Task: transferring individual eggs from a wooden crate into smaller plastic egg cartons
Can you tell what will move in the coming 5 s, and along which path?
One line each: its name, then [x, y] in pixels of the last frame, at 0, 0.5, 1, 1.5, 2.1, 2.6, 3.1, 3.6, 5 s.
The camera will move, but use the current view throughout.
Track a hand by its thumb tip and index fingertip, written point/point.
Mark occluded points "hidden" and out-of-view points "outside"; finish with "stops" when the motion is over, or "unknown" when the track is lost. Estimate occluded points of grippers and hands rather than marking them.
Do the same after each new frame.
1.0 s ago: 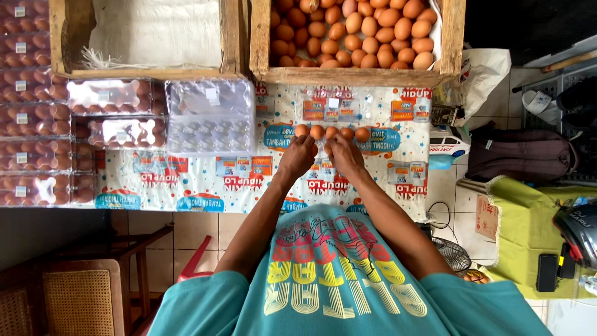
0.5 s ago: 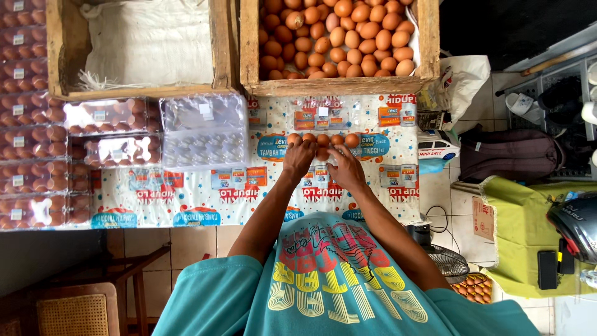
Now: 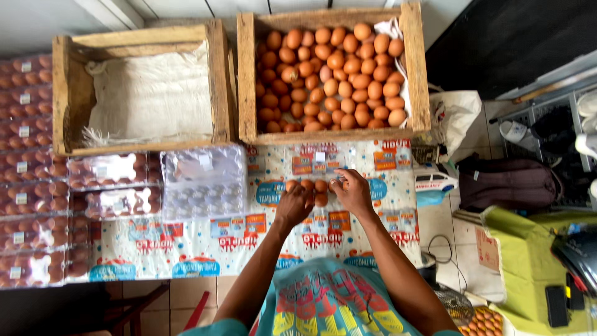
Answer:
brown egg: hidden [332, 87] [335, 68] [344, 112] [356, 189] [347, 194] [350, 194] [344, 202] [344, 202]
brown egg: hidden hidden [294, 42] [301, 51] [322, 188] [333, 195] [335, 194] [329, 201] [329, 201]
left hand: [313, 206]/[310, 195] [317, 142]/[316, 140] [300, 54]/[296, 35] [304, 63]/[302, 39] [327, 196]/[328, 178] [333, 205]/[336, 190] [337, 204]/[336, 190] [291, 170]/[278, 161] [333, 205]/[312, 207]
right hand: [331, 183]/[333, 172] [334, 79]/[336, 63] [330, 67]/[336, 52] [336, 108]/[345, 86] [348, 193]/[353, 179] [345, 205]/[346, 190] [353, 196]/[360, 183] [350, 163]/[359, 154] [353, 186]/[356, 172]

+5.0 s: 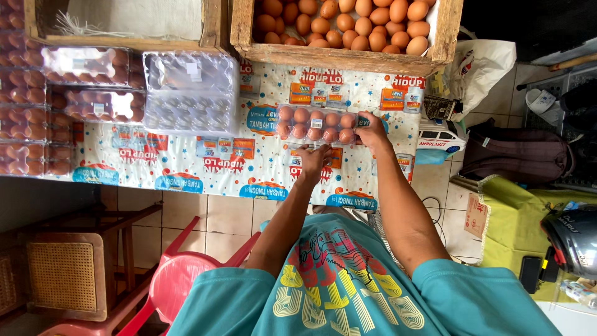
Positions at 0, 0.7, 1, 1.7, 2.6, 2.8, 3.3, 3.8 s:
clear plastic egg carton: [317, 125] [312, 131] [311, 131] [304, 135] stops
left hand: [328, 144]/[307, 144] [327, 152]/[309, 151] [311, 150]/[307, 155] [314, 147]/[305, 148] [307, 147]/[303, 147] [298, 146]/[295, 145] [298, 145]/[286, 144] [284, 144]/[270, 140]
right hand: [353, 127]/[360, 114] [347, 142]/[353, 127] [348, 141]/[355, 124] [343, 142]/[350, 127] [329, 153]/[348, 133] [314, 155]/[313, 151] [311, 161]/[308, 148] [298, 161]/[294, 148]

